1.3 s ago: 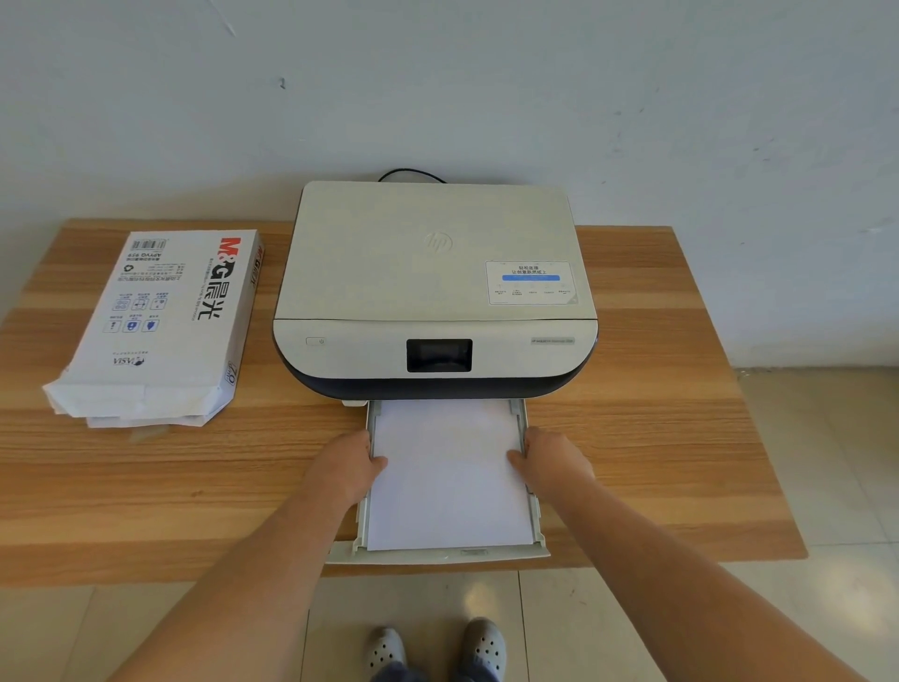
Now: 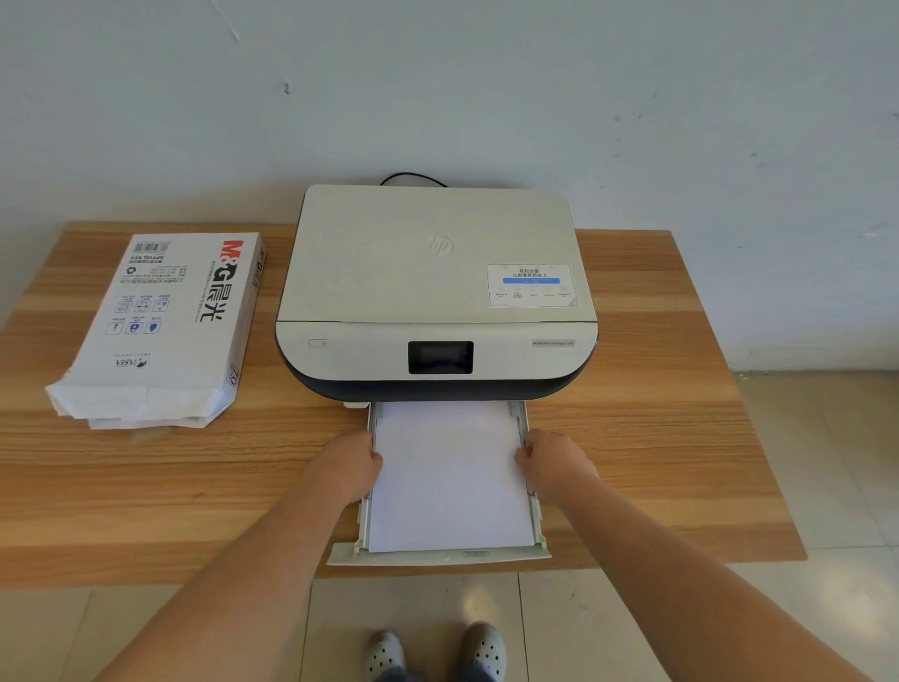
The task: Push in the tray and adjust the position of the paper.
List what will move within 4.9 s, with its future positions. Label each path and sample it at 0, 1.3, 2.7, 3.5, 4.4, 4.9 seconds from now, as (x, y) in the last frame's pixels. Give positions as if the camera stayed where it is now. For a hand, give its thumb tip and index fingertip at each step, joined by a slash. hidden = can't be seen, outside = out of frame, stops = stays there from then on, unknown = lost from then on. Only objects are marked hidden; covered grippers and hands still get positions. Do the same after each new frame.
printer paper tray: (449, 495) (449, 495) (448, 491) (446, 467) (447, 441) (447, 434)
stack of white paper sheets: (449, 477) (449, 479) (448, 475) (446, 457) (447, 432) (447, 426)
left hand: (374, 449)/(371, 463) (393, 464)/(380, 453) (395, 556)/(379, 476) (395, 521)/(379, 446) (400, 463)/(385, 395) (399, 452)/(388, 384)
right hand: (526, 448)/(529, 458) (515, 448)/(529, 436) (502, 564)/(519, 485) (499, 518)/(508, 441) (497, 470)/(506, 401) (496, 458)/(503, 389)

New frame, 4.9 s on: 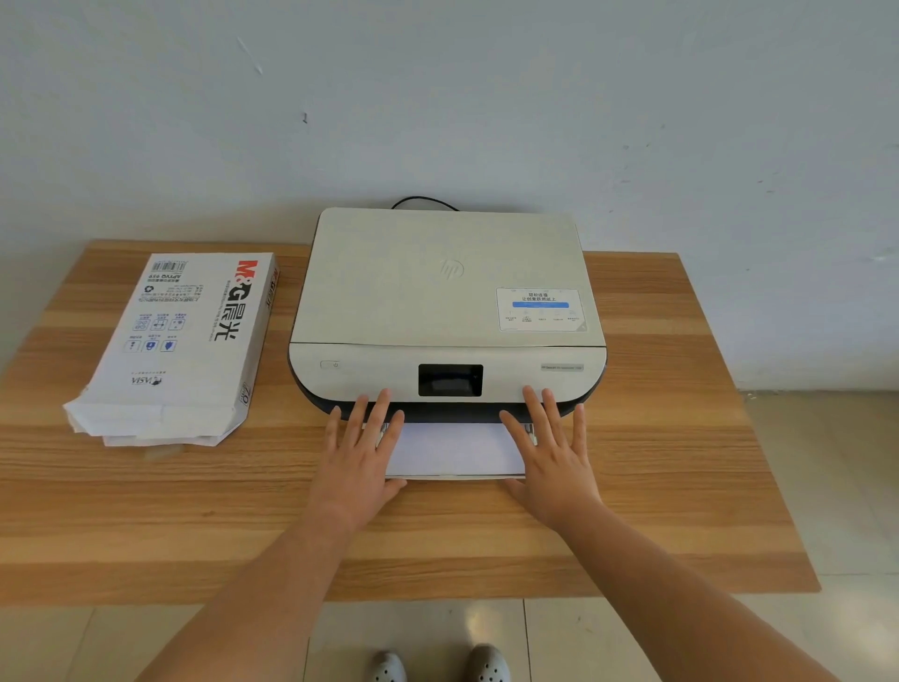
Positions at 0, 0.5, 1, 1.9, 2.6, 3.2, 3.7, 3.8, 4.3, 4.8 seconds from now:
printer paper tray: (455, 457) (456, 451) (456, 443) (455, 439) (455, 433) (455, 431) (453, 425) stops
stack of white paper sheets: (455, 449) (455, 442) (456, 437) (454, 432) (455, 429) (455, 427) hidden hidden hidden hidden
left hand: (407, 474)/(398, 406) (406, 466)/(397, 389) (404, 453)/(397, 373) (405, 446)/(394, 363) (404, 439)/(394, 363) (405, 435)/(395, 364) (400, 431)/(393, 362) stops
right hand: (504, 481)/(511, 412) (505, 466)/(512, 390) (502, 457)/(516, 375) (504, 452)/(515, 371) (503, 444)/(516, 370) (503, 438)/(514, 371) (504, 431)/(513, 369) (504, 431)/(514, 368) (506, 425)/(514, 366) (510, 426)/(514, 367)

